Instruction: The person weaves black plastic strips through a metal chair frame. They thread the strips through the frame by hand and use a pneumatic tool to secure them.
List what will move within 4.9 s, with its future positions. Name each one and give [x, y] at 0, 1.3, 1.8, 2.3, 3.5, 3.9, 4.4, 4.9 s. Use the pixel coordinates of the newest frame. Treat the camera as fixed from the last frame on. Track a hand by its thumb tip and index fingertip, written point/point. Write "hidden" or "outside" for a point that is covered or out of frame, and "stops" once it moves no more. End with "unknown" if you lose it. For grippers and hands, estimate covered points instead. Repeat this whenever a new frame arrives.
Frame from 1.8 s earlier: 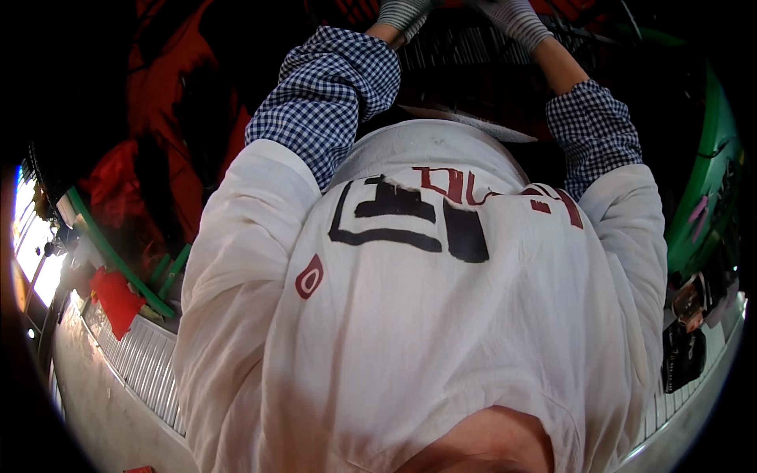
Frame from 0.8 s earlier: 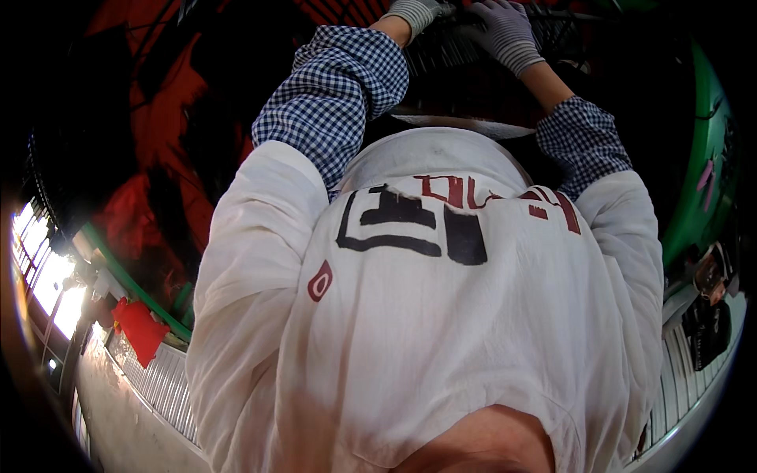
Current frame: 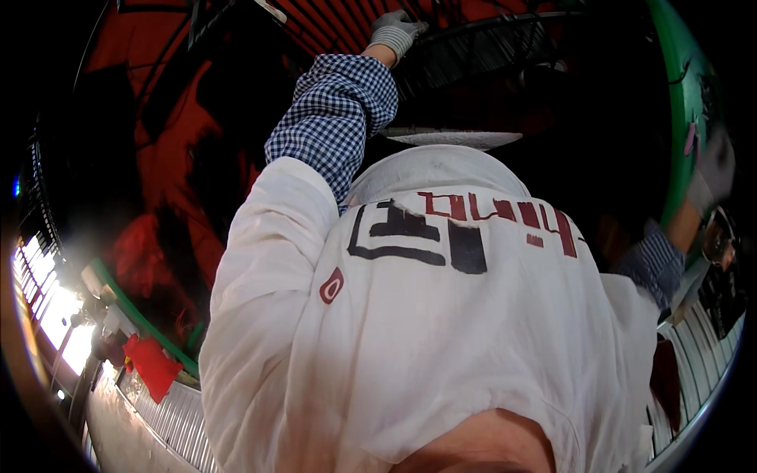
black metal chair frame: [438, 26] [441, 33] [447, 32] [442, 30] [434, 28] [461, 2] [445, 38] [434, 39]
pneumatic staple gun: hidden [713, 196] [496, 98] [485, 85] [711, 223] [692, 229] [693, 239] [693, 248]
pink-handled snips: [692, 136] [692, 136] [692, 136] [692, 136] [692, 136] [692, 136] [717, 181] [460, 67]
left hand: [423, 23]/[402, 21] [417, 33]/[397, 22] [412, 31]/[397, 25] [411, 29]/[399, 31] [454, 43]/[440, 37] [447, 50]/[425, 41] [434, 43]/[429, 37] [423, 45]/[420, 36]
right hand: [696, 102]/[702, 97] [722, 216]/[732, 209] [479, 121]/[464, 88] [470, 103]/[454, 73] [700, 219]/[714, 224] [697, 214]/[706, 231] [706, 161]/[720, 163] [477, 68]/[459, 36]

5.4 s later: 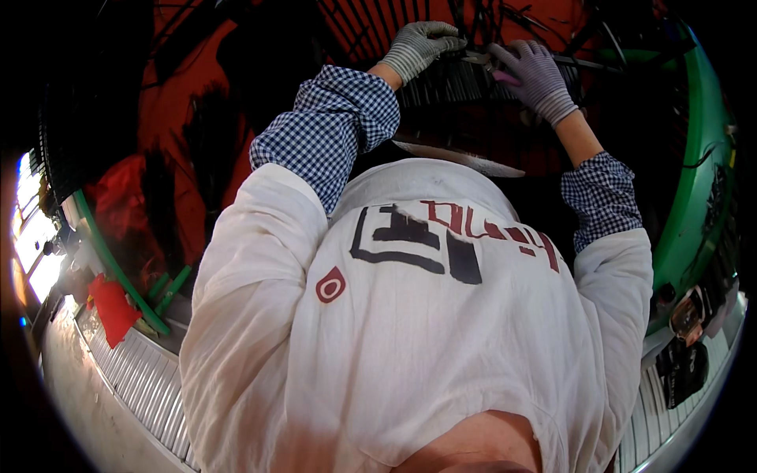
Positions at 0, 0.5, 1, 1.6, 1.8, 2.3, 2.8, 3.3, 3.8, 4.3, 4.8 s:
black metal chair frame: [473, 35] [475, 5] outside outside outside outside outside outside outside outside outside
pink-handled snips: [492, 69] [514, 79] [569, 78] [701, 258] [696, 243] stops
black plastic strip: hidden hidden hidden hidden hidden hidden hidden outside outside [553, 35] [538, 119]
left hand: [458, 38]/[457, 30] [478, 48]/[472, 39] [465, 17]/[450, 14] [474, 81]/[450, 76] [465, 62]/[444, 58] [453, 60]/[442, 30] unknown
right hand: [497, 68]/[492, 39] [525, 84]/[519, 52] [628, 130]/[643, 111] [719, 246]/[728, 259] unknown

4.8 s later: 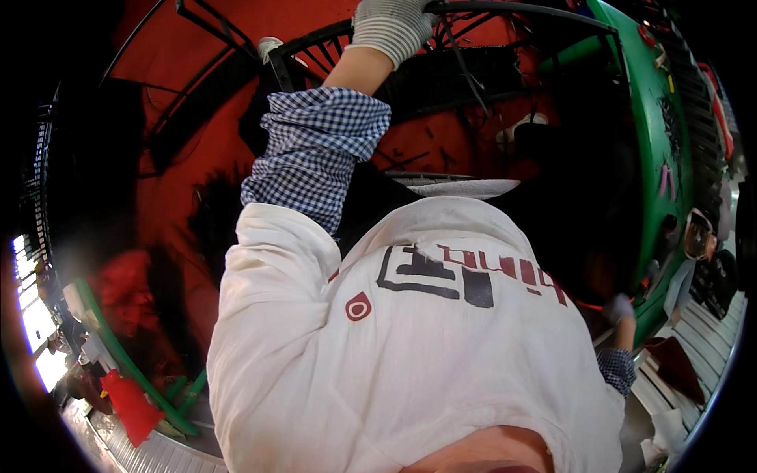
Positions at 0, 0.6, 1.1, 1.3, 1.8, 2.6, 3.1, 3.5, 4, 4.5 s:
black metal chair frame: [444, 59] [477, 45] [502, 47] [512, 51] [511, 52] [470, 56] [464, 57] [463, 64] [470, 62] [485, 64]
black plastic strip: [509, 148] [494, 110] [519, 115] [532, 122] [502, 77] [505, 53] [510, 51] [478, 44] [484, 40] [484, 85]
left hand: [427, 13]/[429, 0] [471, 37]/[464, 14] [499, 52]/[494, 32] [503, 56]/[500, 37] [495, 60]/[494, 30] [478, 61]/[460, 48] [468, 63]/[454, 41] [462, 68]/[467, 45] [472, 68]/[470, 55] [481, 68]/[472, 58]
right hand: [608, 298]/[608, 303] [476, 54]/[464, 51] [486, 67]/[479, 62] [496, 71]/[488, 67] [517, 72]/[504, 83] [482, 34]/[480, 32] [474, 31]/[474, 36] [461, 32]/[467, 40] outside [474, 88]/[469, 82]

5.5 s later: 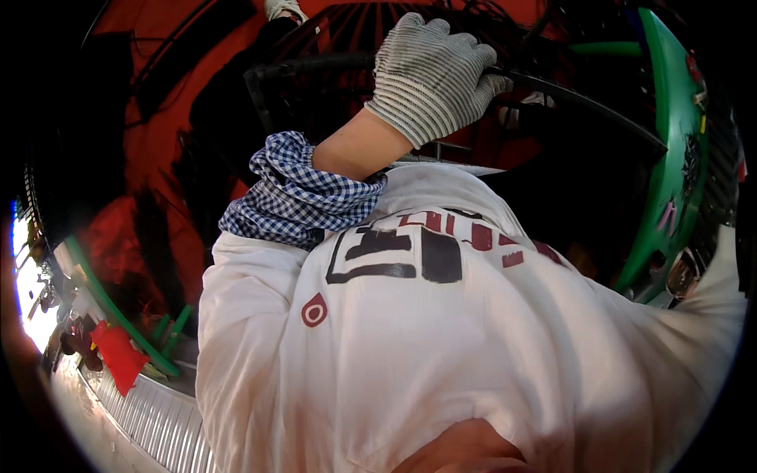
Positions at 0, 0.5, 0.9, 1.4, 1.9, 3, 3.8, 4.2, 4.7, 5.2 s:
black metal chair frame: [497, 69] [503, 64] [503, 59] [521, 62] [519, 67] [530, 68] [518, 67] [514, 64] [521, 62] outside
black plastic strip: [502, 54] [504, 31] [499, 25] [537, 36] [523, 69] [549, 85] [581, 88] [585, 64] [601, 53] [617, 42]
left hand: [503, 83]/[477, 67] [508, 75]/[484, 54] [510, 69]/[494, 42] [526, 71]/[522, 40] [525, 77]/[511, 48] [534, 74]/[532, 45] [520, 75]/[505, 52] [526, 65]/[514, 33] [560, 11]/outside [548, 11]/outside

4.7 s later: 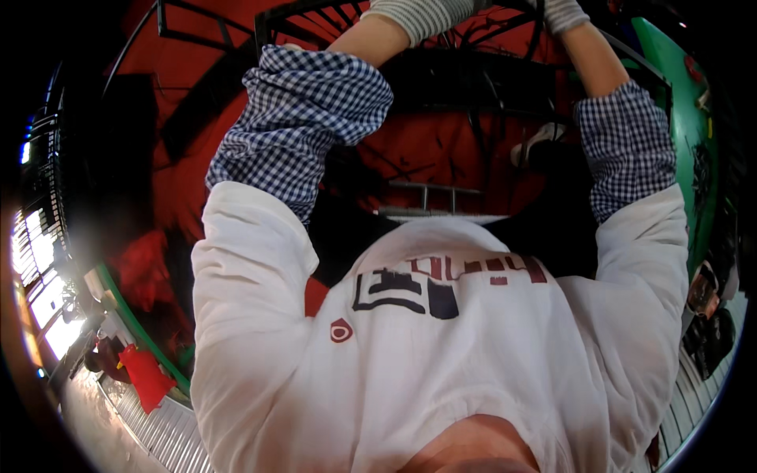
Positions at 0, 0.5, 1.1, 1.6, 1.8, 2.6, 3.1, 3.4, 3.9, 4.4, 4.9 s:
black metal chair frame: [467, 65] [454, 3] [409, 39] [391, 56] [401, 65] [425, 61] [412, 20] [402, 21] [416, 35] [407, 34] outside
black plastic strip: [531, 30] [539, 11] [428, 47] [416, 66] [433, 91] [204, 42] outside outside outside outside outside
left hand: [477, 3]/outside [469, 8]/outside [407, 144]/[412, 127] [421, 134]/[406, 110] [440, 131]/[429, 104] unknown
right hand: outside outside [419, 28]/[413, 29] [407, 63]/[401, 61] [416, 75]/[409, 73] [431, 71]/[430, 71] outside outside outside outside outside

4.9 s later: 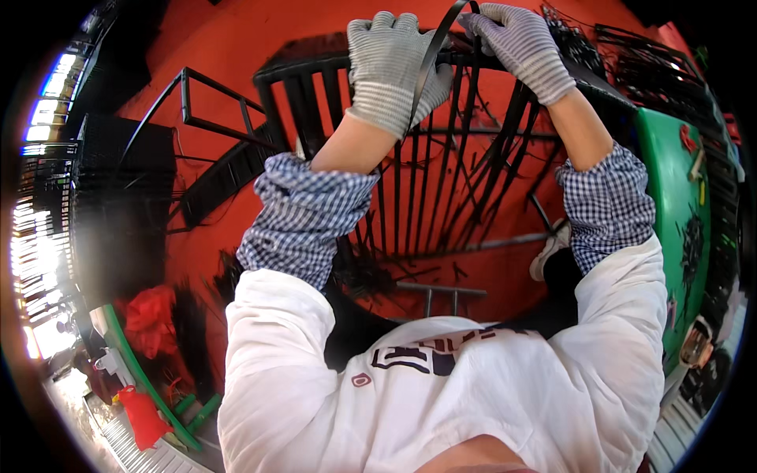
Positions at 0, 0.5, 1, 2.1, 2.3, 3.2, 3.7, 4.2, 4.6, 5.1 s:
black metal chair frame: [455, 142] [439, 243] [441, 261] [435, 258] [442, 278] [440, 259] [429, 272] [437, 186] stops
black plastic strip: [435, 50] [413, 206] [418, 227] [451, 193] [455, 169] [437, 203] [404, 200] [439, 319] [440, 191] [440, 169]
left hand: [434, 59]/[429, 40] [401, 203]/[401, 183] [403, 216]/[404, 199] [391, 161]/[384, 155] [401, 201]/[401, 189] [401, 225]/[386, 214] [395, 238]/[381, 219] [398, 248]/[398, 232] [399, 241]/[398, 225] [398, 244]/[398, 226]
right hand: [466, 20]/[480, 31] [460, 188]/[461, 196] [450, 207]/[441, 211] [461, 179]/[450, 172] [456, 137]/[451, 151] [447, 177]/[464, 175] [473, 162]/[479, 164] [436, 218]/[442, 218] [441, 140]/[438, 143] [441, 126]/[436, 126]

